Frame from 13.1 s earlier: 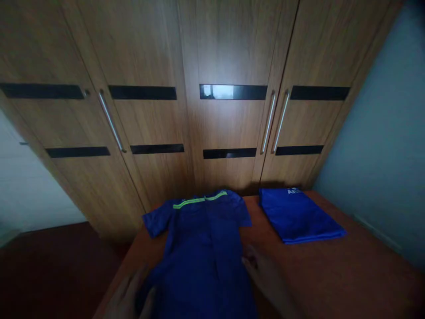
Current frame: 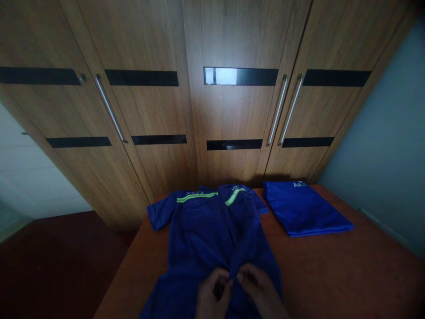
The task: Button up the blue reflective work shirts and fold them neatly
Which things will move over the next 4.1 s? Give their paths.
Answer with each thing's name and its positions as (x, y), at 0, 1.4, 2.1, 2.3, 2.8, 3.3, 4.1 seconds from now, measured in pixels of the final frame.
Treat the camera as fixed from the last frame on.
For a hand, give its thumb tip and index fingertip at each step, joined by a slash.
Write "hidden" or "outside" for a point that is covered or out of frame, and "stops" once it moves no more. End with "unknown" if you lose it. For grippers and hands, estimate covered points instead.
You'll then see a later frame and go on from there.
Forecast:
left hand: (232, 281)/(232, 286) (228, 238)/(230, 234) (229, 234)/(228, 235) (230, 230)/(228, 230) (230, 230)/(230, 229) (227, 231)/(232, 230) (231, 230)/(231, 231)
right hand: (237, 273)/(239, 283) (269, 240)/(263, 232) (251, 240)/(251, 241) (240, 232)/(239, 229) (237, 229)/(236, 225) (230, 236)/(230, 224) (237, 235)/(233, 231)

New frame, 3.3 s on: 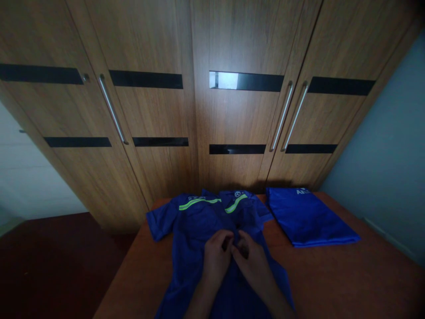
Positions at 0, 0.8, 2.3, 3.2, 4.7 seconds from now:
left hand: (230, 241)/(236, 239) (234, 239)/(234, 240) (234, 256)/(235, 261) (227, 230)/(228, 228) (228, 223)/(227, 223)
right hand: (233, 246)/(233, 233) (241, 245)/(236, 241) (245, 232)/(244, 234) (245, 225)/(243, 221) (234, 235)/(228, 231)

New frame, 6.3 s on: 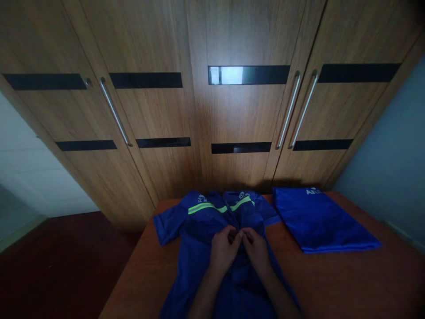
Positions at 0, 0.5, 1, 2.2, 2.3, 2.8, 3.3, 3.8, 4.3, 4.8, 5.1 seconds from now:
left hand: (240, 234)/(240, 235) (235, 232)/(234, 232) (234, 236)/(237, 235) (235, 224)/(236, 225) (239, 236)/(239, 235) (242, 259)/(248, 253) (229, 224)/(236, 221) (227, 224)/(229, 222) (232, 214)/(233, 214) (232, 214)/(232, 214) (227, 215)/(225, 213)
right hand: (241, 232)/(237, 234) (242, 230)/(239, 233) (243, 232)/(242, 240) (258, 265)/(253, 247) (260, 265)/(257, 251) (231, 221)/(230, 217) (243, 221)/(239, 217) (246, 218)/(243, 216) (244, 224)/(239, 217) (245, 227)/(239, 214) (247, 229)/(241, 215)

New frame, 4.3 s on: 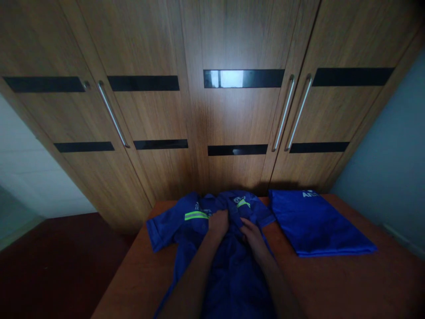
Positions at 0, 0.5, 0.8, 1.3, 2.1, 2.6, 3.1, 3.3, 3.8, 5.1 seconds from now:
left hand: (228, 217)/(229, 217) (227, 217)/(227, 216) (222, 218)/(220, 216) (225, 223)/(224, 218) (227, 224)/(233, 222) (226, 224)/(228, 223) (227, 220)/(228, 222) (227, 221)/(226, 222) (225, 222)/(220, 224) (224, 222)/(219, 217)
right hand: (240, 227)/(235, 220) (240, 230)/(235, 217) (241, 232)/(236, 218) (240, 234)/(234, 219) (236, 243)/(232, 222) (234, 243)/(230, 221) (232, 246)/(226, 218) (230, 245)/(226, 218) (229, 235)/(228, 218) (226, 236)/(224, 221)

